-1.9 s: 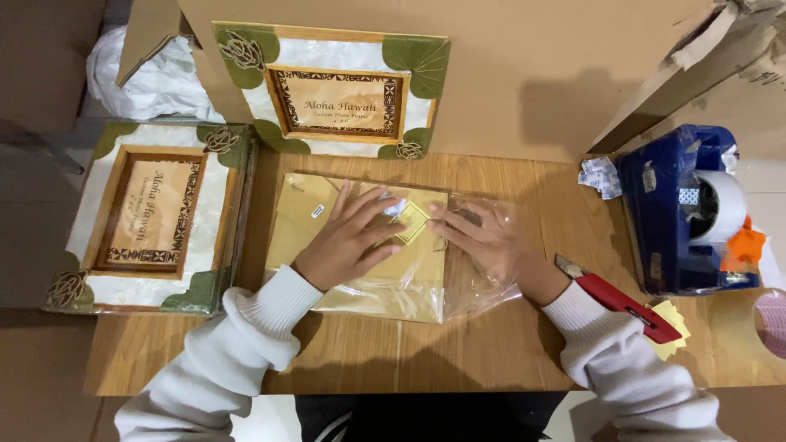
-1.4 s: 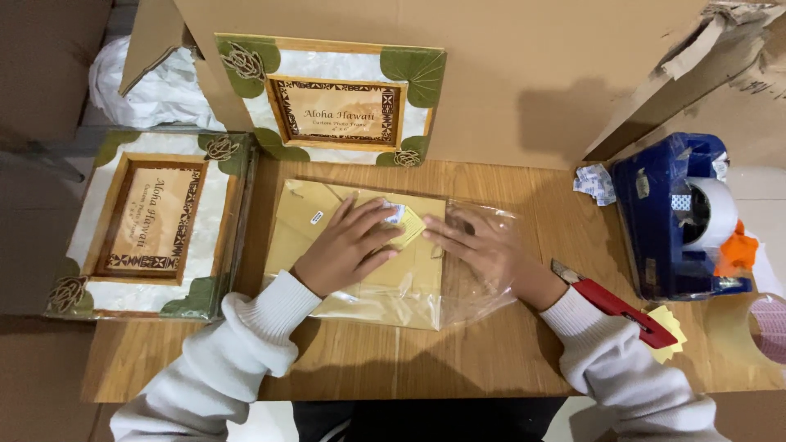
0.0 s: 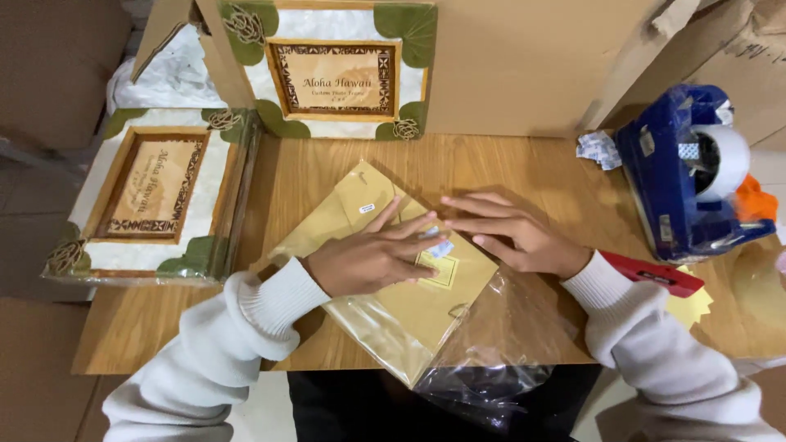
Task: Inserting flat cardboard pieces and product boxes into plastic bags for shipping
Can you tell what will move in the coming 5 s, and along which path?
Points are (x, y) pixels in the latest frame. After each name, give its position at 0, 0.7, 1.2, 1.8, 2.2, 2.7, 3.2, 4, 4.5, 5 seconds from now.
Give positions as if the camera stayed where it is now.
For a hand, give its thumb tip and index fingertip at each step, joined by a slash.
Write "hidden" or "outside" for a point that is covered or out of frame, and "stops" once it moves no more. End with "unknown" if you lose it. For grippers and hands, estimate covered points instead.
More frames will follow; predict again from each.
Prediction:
photo frame in clear plastic bag: (387, 270) (417, 315) (452, 237) (443, 131) (445, 132) (443, 139) (445, 146) (446, 157) stops
left hand: (412, 283)/(433, 275) (386, 401)/(397, 400) (356, 254)/(360, 222) (368, 42)/outside (366, 49)/outside (383, 39)/(393, 27) (410, 6)/outside (430, 32)/(465, 23) (418, 39)/(473, 38) outside
right hand: (475, 233)/(444, 220) (512, 341)/(488, 313) (559, 263)/(554, 227) (578, 71)/outside (584, 48)/outside (581, 77)/outside (597, 100)/(630, 6) (658, 12)/outside outside outside

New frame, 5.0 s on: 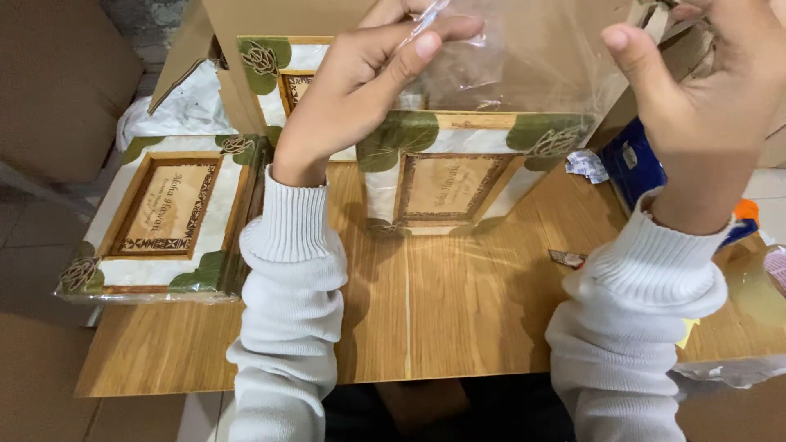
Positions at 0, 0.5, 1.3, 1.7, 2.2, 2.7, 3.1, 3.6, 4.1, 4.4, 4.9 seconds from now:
photo frame in clear plastic bag: (457, 174) (451, 170) (461, 180) (463, 181) (462, 183) (462, 177) (469, 183) (478, 184) (481, 183) stops
left hand: (436, 40)/(473, 24) (447, 39)/outside (475, 157)/(490, 26) (475, 147)/(466, 67) (460, 135)/(479, 114) (486, 97)/(475, 27) (499, 111)/(494, 18) (506, 131)/(531, 53) (500, 120)/(505, 22) (505, 122)/(508, 31) (500, 123)/(489, 30)
right hand: (609, 22)/(660, 28) (541, 54)/(569, 45) (536, 126)/(559, 87) (525, 114)/(551, 84) (536, 118)/(573, 81) (547, 74)/(547, 61) (570, 72)/(561, 60) (593, 85)/(570, 73) (633, 41)/(634, 27) (576, 28)/(597, 28) (569, 72)/(588, 51)

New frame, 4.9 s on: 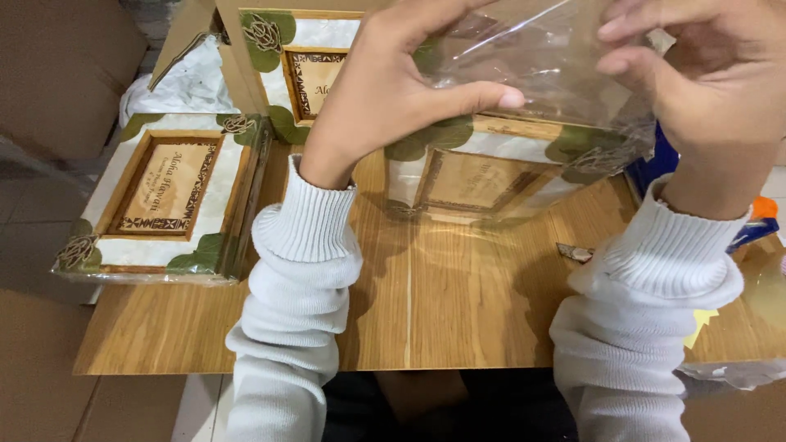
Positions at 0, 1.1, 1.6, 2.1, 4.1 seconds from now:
left hand: (521, 107)/(515, 2) (518, 129)/(523, 26) (514, 64)/(487, 52) (520, 71)/(508, 45) (520, 43)/(525, 20)
right hand: (597, 54)/(619, 31) (675, 78)/(551, 62) unknown

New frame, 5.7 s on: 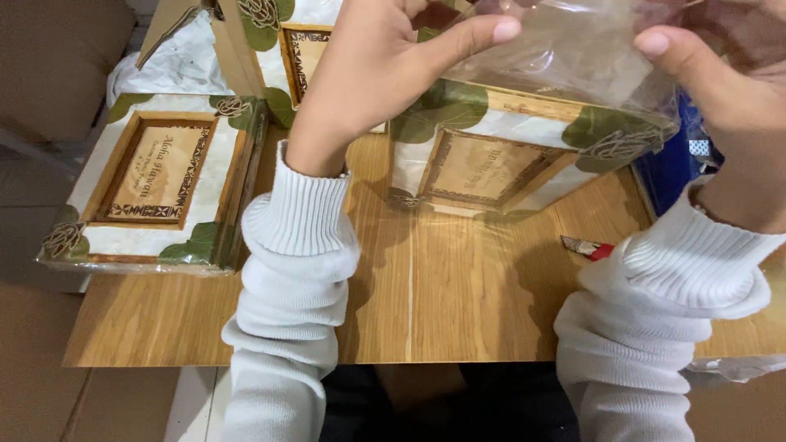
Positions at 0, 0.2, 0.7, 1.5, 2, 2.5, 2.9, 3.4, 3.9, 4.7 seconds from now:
photo frame in clear plastic bag: (510, 150) (510, 150) (506, 144) (501, 153) (499, 163) (511, 175) (455, 262) stops
left hand: (514, 25)/(517, 9) (499, 51)/(489, 6) (504, 31)/(492, 12) (519, 39)/(520, 41) (516, 53)/(505, 49) (501, 126)/(519, 108) (437, 397)/(449, 381) (428, 398)/(439, 385) (421, 387)/(440, 375) (435, 348)/(440, 332)
right hand: (642, 28)/(659, 9) (638, 52)/outside (641, 20)/(670, 21) (631, 42)/(634, 35) (578, 80)/(592, 77) (588, 140)/(587, 140) (498, 402)/(471, 372) (481, 404)/(463, 386) (480, 392)/(463, 377) (479, 348)/(483, 337)

